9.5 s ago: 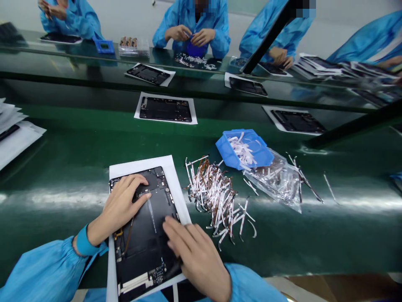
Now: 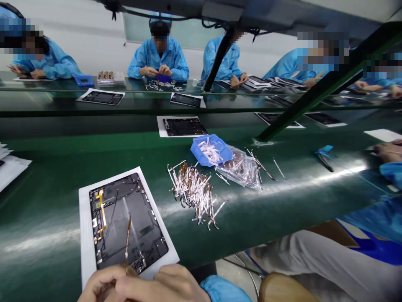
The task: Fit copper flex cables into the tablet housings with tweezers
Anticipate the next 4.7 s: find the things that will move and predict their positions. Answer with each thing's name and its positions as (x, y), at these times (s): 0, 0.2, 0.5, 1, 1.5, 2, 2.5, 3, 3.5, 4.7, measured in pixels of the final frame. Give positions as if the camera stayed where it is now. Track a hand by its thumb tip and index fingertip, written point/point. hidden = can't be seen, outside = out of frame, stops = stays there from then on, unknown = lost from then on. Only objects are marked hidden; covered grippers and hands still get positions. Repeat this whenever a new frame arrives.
black tweezers: hidden hidden (167, 259) (164, 255) (160, 253) (139, 252) (126, 238) stops
copper flex cable: hidden (122, 235) (127, 235) (130, 236) (133, 241) (123, 242) (109, 232) (116, 224) stops

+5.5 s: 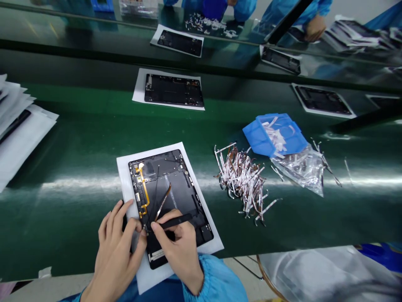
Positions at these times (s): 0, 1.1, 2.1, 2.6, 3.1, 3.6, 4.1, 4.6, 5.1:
black tweezers: (174, 221) (173, 222) hidden hidden hidden (171, 224) (169, 229) (163, 231) (153, 230)
copper flex cable: (161, 205) (160, 201) hidden hidden hidden (154, 210) (140, 234) (124, 263) (135, 254)
black tablet housing on white sheet: (174, 91) (174, 91) (174, 91) (144, 72) (107, 108) (58, 172) (66, 164) stops
left hand: (139, 231)/(139, 233) (139, 231)/(139, 232) (100, 93)/(96, 93) (111, 74)/(106, 76) (82, 121)/(80, 114) (42, 222)/(37, 206) (141, 247)/(142, 222) (123, 275)/(129, 258) (128, 279)/(140, 262)

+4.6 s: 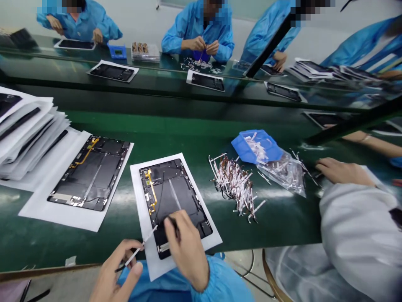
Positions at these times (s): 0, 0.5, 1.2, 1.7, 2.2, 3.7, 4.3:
black tweezers: (171, 221) (162, 225) (162, 224) (163, 224) (158, 228) (159, 224) (159, 224)
copper flex cable: (139, 248) (148, 244) (150, 239) (151, 241) (151, 244) (152, 238) (152, 237)
left hand: (138, 259)/(142, 249) (143, 264)/(151, 253) (147, 254)/(154, 252) (148, 259)/(153, 259) (147, 259)/(152, 258) (147, 254)/(147, 266) (148, 252)/(147, 264)
right hand: (168, 219)/(166, 222) (156, 222)/(156, 224) (158, 222)/(156, 222) (157, 225)/(159, 222) (158, 227)/(154, 228) (169, 223)/(159, 221) (161, 225)/(159, 225)

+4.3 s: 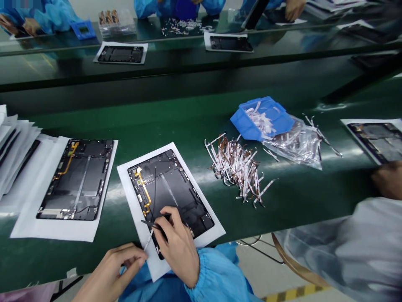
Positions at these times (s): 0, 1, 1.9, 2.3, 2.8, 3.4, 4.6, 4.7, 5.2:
black tweezers: (154, 226) (174, 241) (167, 245) (170, 263) (302, 100) (267, 110) (165, 206) (165, 200) (165, 182)
copper flex cable: (148, 240) (154, 242) (154, 242) (160, 238) hidden hidden (158, 218) (157, 213) (156, 203)
left hand: (146, 257)/(147, 267) (153, 246)/(160, 235) (150, 247)/(156, 233) (147, 236)/(157, 226) (146, 219)/(138, 200) (145, 217)/(136, 193) (142, 202)/(141, 200) (137, 201)/(133, 201) (141, 247)/(151, 230)
right hand: (157, 226)/(155, 227) (160, 238)/(157, 239) (170, 238)/(157, 243) (174, 240)/(160, 247) (295, 104)/(288, 102) (267, 118)/(258, 113) (155, 204)/(149, 208) (154, 199)/(149, 202) (152, 184)/(154, 181)

